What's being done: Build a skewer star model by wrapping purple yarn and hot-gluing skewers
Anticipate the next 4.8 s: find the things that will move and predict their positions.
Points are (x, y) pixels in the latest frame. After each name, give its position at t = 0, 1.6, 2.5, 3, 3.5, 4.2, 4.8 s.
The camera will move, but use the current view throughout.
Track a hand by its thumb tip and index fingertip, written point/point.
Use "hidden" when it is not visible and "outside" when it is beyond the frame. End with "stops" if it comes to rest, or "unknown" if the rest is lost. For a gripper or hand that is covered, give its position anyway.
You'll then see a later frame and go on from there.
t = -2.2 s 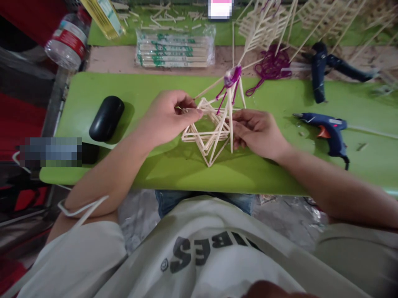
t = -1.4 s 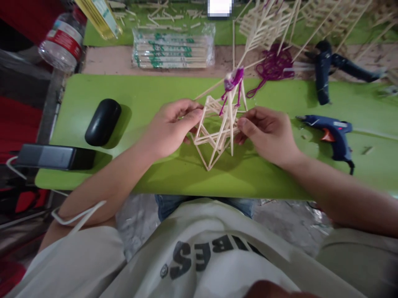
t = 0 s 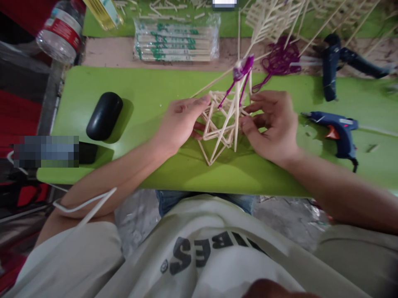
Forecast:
left hand: (213, 90)/(214, 111) (225, 84)/(218, 111) unknown
right hand: (238, 125)/(249, 98) (243, 124)/(237, 97) (243, 123)/(239, 96) (241, 123)/(240, 95) (240, 123)/(240, 94) (234, 129)/(244, 96) (281, 93)/(273, 107)

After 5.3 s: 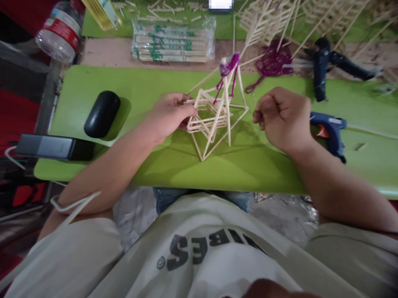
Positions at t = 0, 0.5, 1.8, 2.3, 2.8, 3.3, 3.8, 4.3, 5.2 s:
left hand: (199, 111)/(196, 110) (200, 108)/(196, 108) (203, 107)/(200, 113) (202, 107)/(200, 111) (203, 106)/(202, 109) (202, 105)/(200, 108) (201, 102)/(202, 106) (210, 91)/(208, 104) (208, 92)/(208, 104)
right hand: (258, 97)/(254, 115) (236, 118)/(243, 118) (233, 121)/(234, 90) (244, 113)/(248, 92) (241, 116)/(260, 56) (235, 117)/(230, 83) (228, 124)/(229, 84) stops

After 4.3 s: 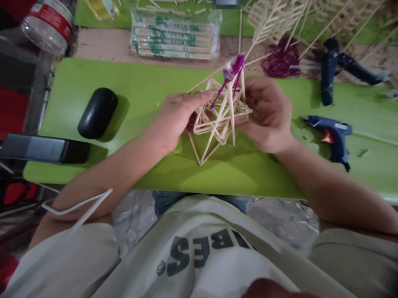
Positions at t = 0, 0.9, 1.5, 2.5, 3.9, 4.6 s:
blue hot glue gun with orange trigger: (332, 132) (332, 132) (332, 132) (332, 132) (317, 122) (264, 157)
left hand: (215, 92)/(213, 106) (213, 93)/(213, 106) (213, 93)/(210, 105) (207, 92)/(204, 105) (201, 97)/(201, 106) (201, 96)/(207, 106)

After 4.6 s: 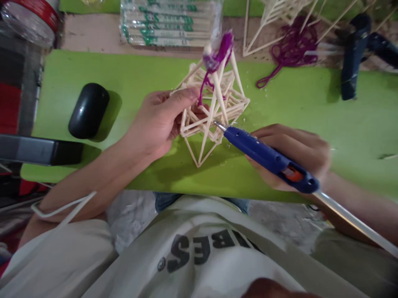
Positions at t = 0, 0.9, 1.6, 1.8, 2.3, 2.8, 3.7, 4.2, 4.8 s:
blue hot glue gun with orange trigger: (269, 159) (264, 158) (266, 159) (266, 159) (266, 159) (267, 159) (272, 159) (274, 157) (276, 154)
right hand: (248, 157)/(252, 151) (244, 154)/(250, 151) (251, 152)/(253, 157) (247, 155)/(257, 155) (247, 154)/(258, 155) (252, 146)/(258, 153) (252, 152)/(259, 157) (255, 158)/(257, 157) (252, 159)/(256, 155)

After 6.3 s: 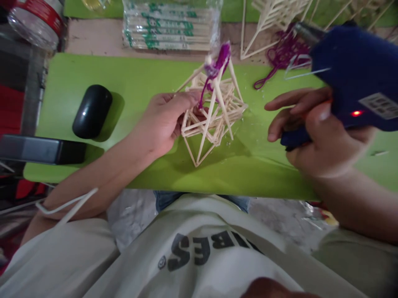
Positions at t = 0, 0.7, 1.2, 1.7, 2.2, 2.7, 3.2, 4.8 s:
blue hot glue gun with orange trigger: (361, 79) (333, 68) (309, 77) (311, 79) (315, 75) (320, 86) (319, 85) (373, 61)
left hand: (199, 96)/(203, 103) (203, 96)/(206, 102) (204, 99)/(209, 105) (204, 92)/(206, 100) (198, 86)/(202, 96) (200, 85)/(204, 98) (196, 81)/(205, 99) (197, 88)/(199, 104)
right hand: (303, 114)/(291, 113) (256, 128)/(269, 109) (251, 122)/(259, 111) (252, 124)/(256, 113) (255, 122)/(258, 109) (258, 123)/(269, 111) (259, 129)/(258, 112) (341, 95)/(311, 108)

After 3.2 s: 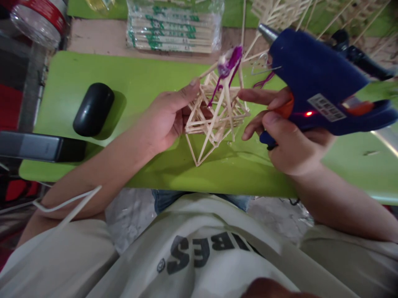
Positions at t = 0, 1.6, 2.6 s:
blue hot glue gun with orange trigger: (322, 83) (371, 61) (307, 101)
left hand: (200, 80)/(209, 98) (201, 87)/(203, 102) (198, 87)/(200, 103)
right hand: (263, 126)/(261, 110) (341, 92)/(312, 106) (268, 119)/(262, 123)

